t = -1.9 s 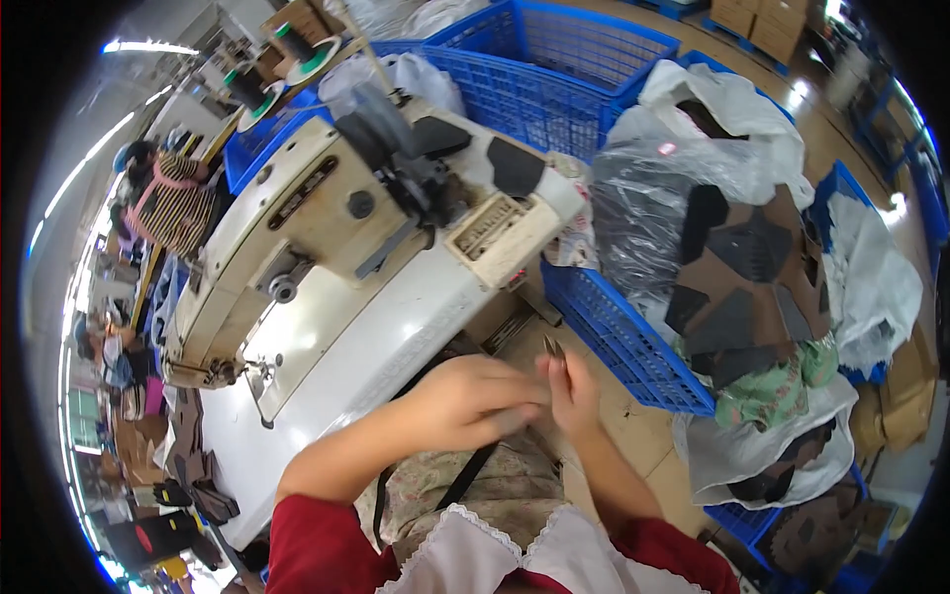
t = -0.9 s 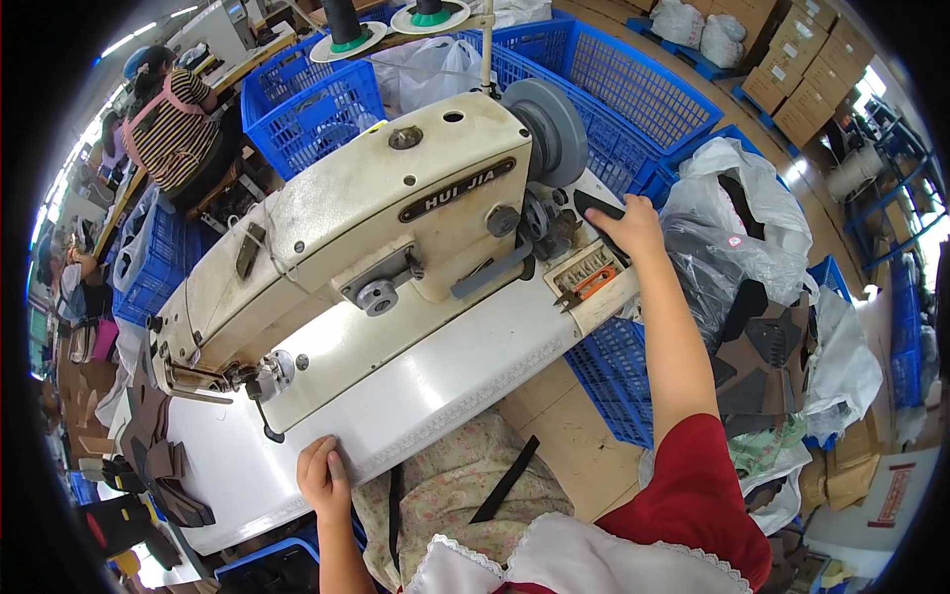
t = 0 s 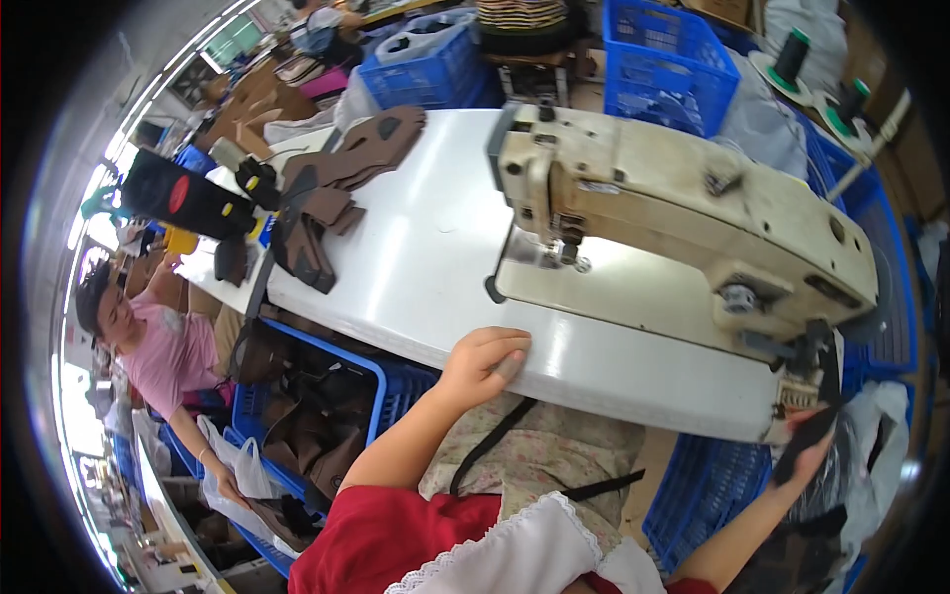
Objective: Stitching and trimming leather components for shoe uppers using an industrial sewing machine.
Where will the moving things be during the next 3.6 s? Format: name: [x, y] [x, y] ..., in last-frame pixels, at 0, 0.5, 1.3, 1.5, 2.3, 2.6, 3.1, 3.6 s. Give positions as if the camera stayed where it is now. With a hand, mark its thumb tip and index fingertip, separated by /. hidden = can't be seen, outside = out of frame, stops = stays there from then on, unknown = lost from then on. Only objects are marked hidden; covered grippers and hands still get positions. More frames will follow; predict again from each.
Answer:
black leather patch: [803, 441] [606, 367] [564, 459] [598, 468] [680, 449] [689, 441] [574, 315] [465, 304]
flat brown leather panel with black patches: [330, 181] [342, 181] [469, 389] [493, 393] [545, 400] [557, 400] [560, 406] [527, 396]
left hand: [513, 354]/[523, 343] [325, 222]/[350, 190] [509, 355]/[468, 289] [566, 375]/[526, 301] [471, 351]/[514, 298] [492, 358]/[544, 336] [524, 373]/[566, 345] [548, 382]/[570, 351]
right hand: [807, 447]/[818, 402] [615, 404]/[618, 349] [589, 494]/[560, 424] [619, 488]/[597, 428] [720, 443]/[682, 399] [712, 432]/[680, 405] [575, 329]/[607, 314] [503, 326]/[529, 301]

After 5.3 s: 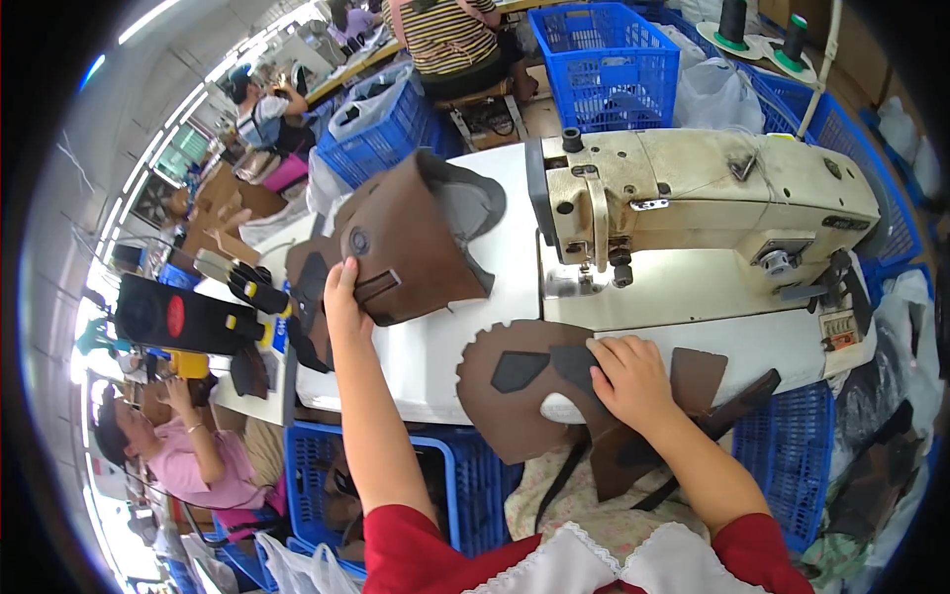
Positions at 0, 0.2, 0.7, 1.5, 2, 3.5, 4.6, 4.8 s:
black leather patch: [576, 365] [575, 365] [576, 364] [571, 364] [567, 361] [638, 342] [690, 420] [699, 424]
flat brown leather panel with black patches: [612, 416] [608, 420] [607, 422] [607, 426] [612, 426] [623, 400] [614, 472] [617, 479]
brown boot upper with gray lining: [411, 242] [361, 244] [382, 277] [405, 272] [400, 268] [412, 270] stops
left hand: [349, 257]/[357, 255] [294, 298]/[308, 278] [319, 348]/[340, 319] [338, 295]/[353, 289] [339, 298]/[334, 297] [568, 382]/[578, 325] [581, 448]/[605, 413] [580, 455]/[611, 420]
right hand: [595, 371]/[592, 340] [597, 372]/[594, 342] [599, 369]/[596, 341] [593, 372]/[591, 343] [582, 378]/[588, 342] [654, 341]/[653, 320] [700, 405]/[705, 387] [705, 411]/[709, 395]

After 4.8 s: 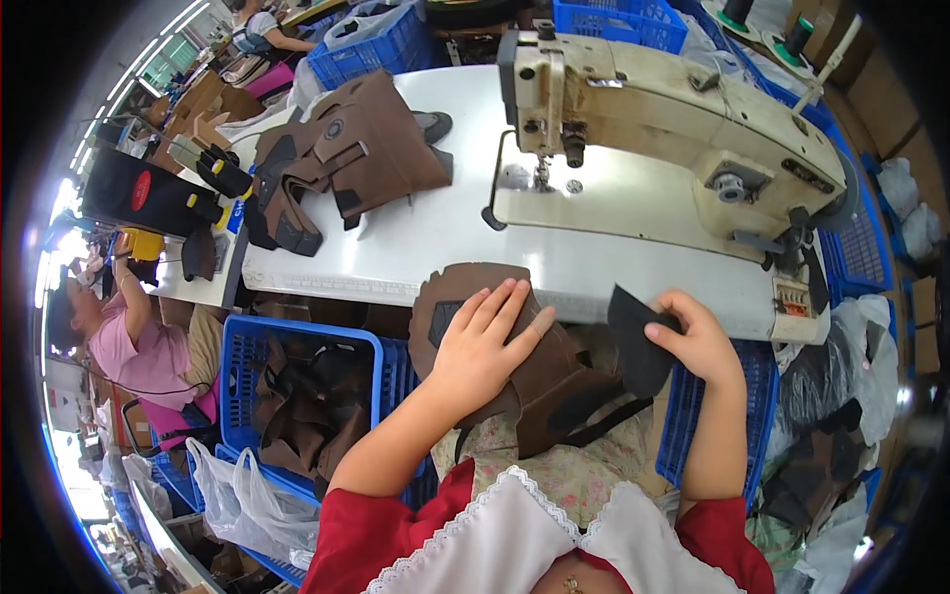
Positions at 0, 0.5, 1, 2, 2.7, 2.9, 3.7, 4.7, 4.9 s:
black leather patch: [638, 342] [414, 365] [432, 302] [685, 267] stops
flat brown leather panel with black patches: [546, 379] [344, 395] [185, 225] hidden hidden hidden hidden hidden hidden
brown boot upper with gray lining: [374, 148] [374, 148] [374, 148] [381, 148] [424, 252] [438, 258] [482, 288] [502, 295] [504, 294]
orange thread snips: [793, 307] [793, 307] [793, 307] [793, 307] [789, 312] [790, 317] [559, 294] [580, 315] [607, 306]
left hand: [511, 348]/[546, 311] [295, 363]/[297, 342] [157, 205]/[151, 196] [385, 101]/[359, 98] [413, 217]/[371, 222] [426, 237]/[382, 245] [473, 279]/[432, 288] [497, 354]/[509, 333] [503, 344]/[517, 320]
right hand: [646, 330]/[651, 316] [445, 360]/[439, 337] [449, 315]/[450, 294] [708, 277]/[721, 268] [791, 315]/[795, 308] [793, 300]/[794, 294] [522, 329]/[542, 302] [539, 340]/[555, 326] [574, 328]/[594, 316]

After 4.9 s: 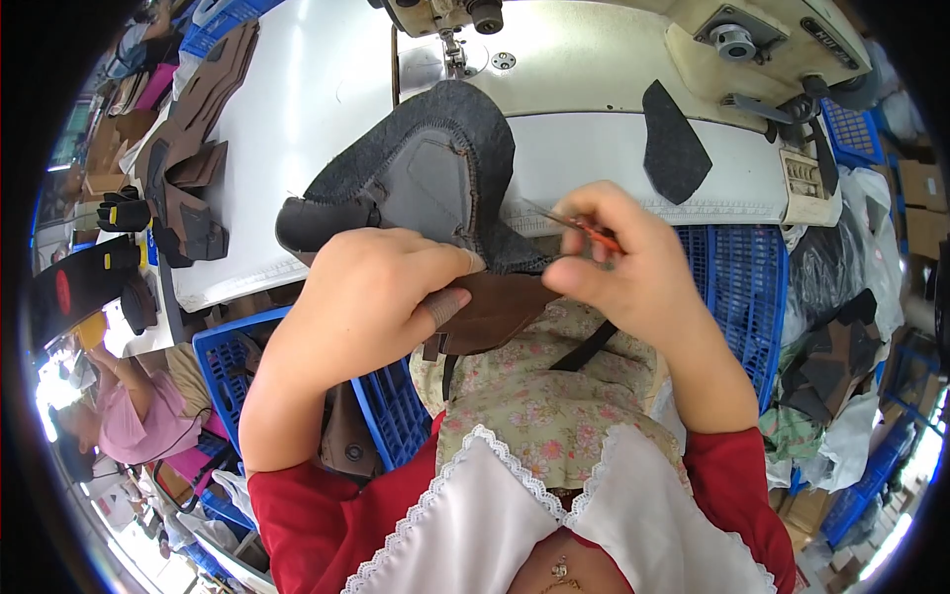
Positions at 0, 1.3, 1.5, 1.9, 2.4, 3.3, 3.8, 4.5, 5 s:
brown boot upper with gray lining: [438, 230] [448, 258] [446, 256] [442, 245] [446, 242] [447, 241] [450, 236] stops
orange thread snips: [585, 230] [563, 222] [561, 210] [563, 190] [569, 188] [572, 193] [584, 211] stops
left hand: [452, 302]/[461, 267] [458, 247]/[460, 221] [458, 240]/[464, 213] [455, 222]/[466, 197] [456, 218]/[464, 197] [451, 225]/[452, 194] [457, 243]/[450, 215] [459, 235]/[446, 208] [465, 240]/[448, 207]
right hand: [541, 266]/[567, 236] [616, 249]/[556, 214] [607, 223]/[563, 200] [607, 213]/[564, 183] [608, 215]/[566, 179] [582, 220]/[560, 186] [590, 236]/[568, 204] [600, 238]/[565, 205] [599, 233]/[564, 207]

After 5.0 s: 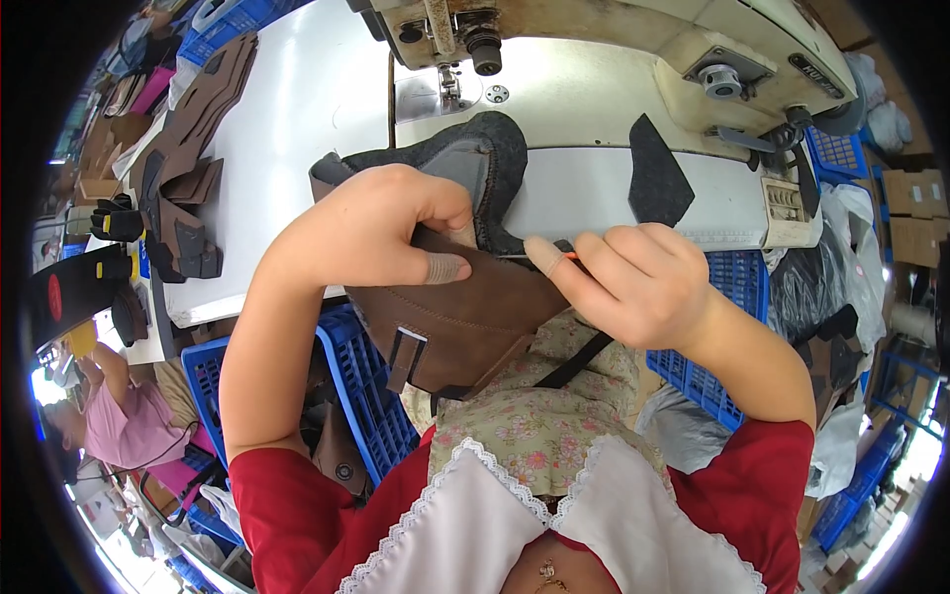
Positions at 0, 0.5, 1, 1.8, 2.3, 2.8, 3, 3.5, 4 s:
brown boot upper with gray lining: [445, 267] [447, 265] [450, 262] [449, 260] [459, 256] [462, 250] [459, 245] [457, 242] [451, 244]
orange thread snips: [564, 255] [563, 245] [564, 257] [556, 256] [563, 229] [535, 237] [530, 236] [567, 208] [565, 229]
left hand: [457, 274]/[442, 242] [458, 268]/[448, 239] [458, 282]/[453, 250] [453, 280]/[446, 253] [450, 292]/[444, 267] [468, 302]/[448, 287] [472, 307]/[436, 303] [452, 321]/[401, 329] [455, 327]/[399, 338]
right hand: [584, 269]/[551, 246] [594, 273]/[547, 238] [583, 277]/[553, 248] [580, 280]/[547, 246] [576, 257]/[570, 209] [512, 274]/[541, 241] [506, 269]/[531, 233] [523, 242]/[546, 224] [540, 239]/[559, 226]

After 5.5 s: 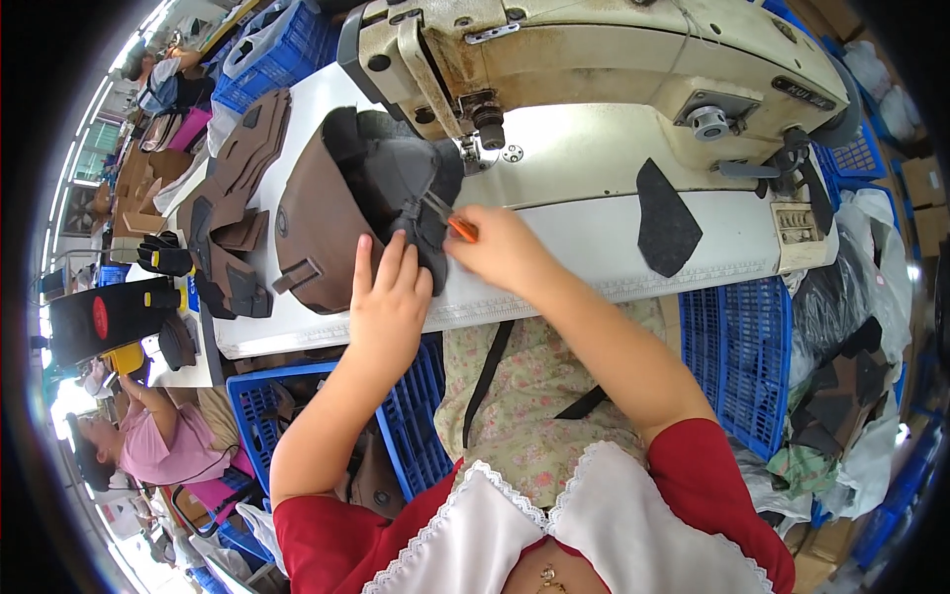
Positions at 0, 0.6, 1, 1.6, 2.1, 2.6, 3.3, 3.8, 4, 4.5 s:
brown boot upper with gray lining: [368, 208] [364, 201] [363, 199] [368, 177] [363, 174] [357, 163] [350, 155] [351, 156] [354, 148] [363, 159]
orange thread snips: [456, 223] [655, 172] stops
left hand: [416, 294]/[414, 273] [418, 283]/[417, 270] [426, 285]/[424, 267] [426, 254]/[428, 246] [426, 244]/[429, 237] [417, 219]/[424, 212] [419, 194]/[436, 179] [427, 193]/[437, 174] [428, 186]/[437, 163] [442, 200]/[447, 176]
right hand: [459, 238]/[463, 223] [462, 237]/[440, 216] [440, 234]/[422, 214] [460, 209]/[445, 185] [497, 180]/[487, 173] [515, 80]/[499, 87] [492, 56]/[498, 46] [471, 111]/[478, 91] [471, 113]/[477, 94] [482, 129]/[488, 111]

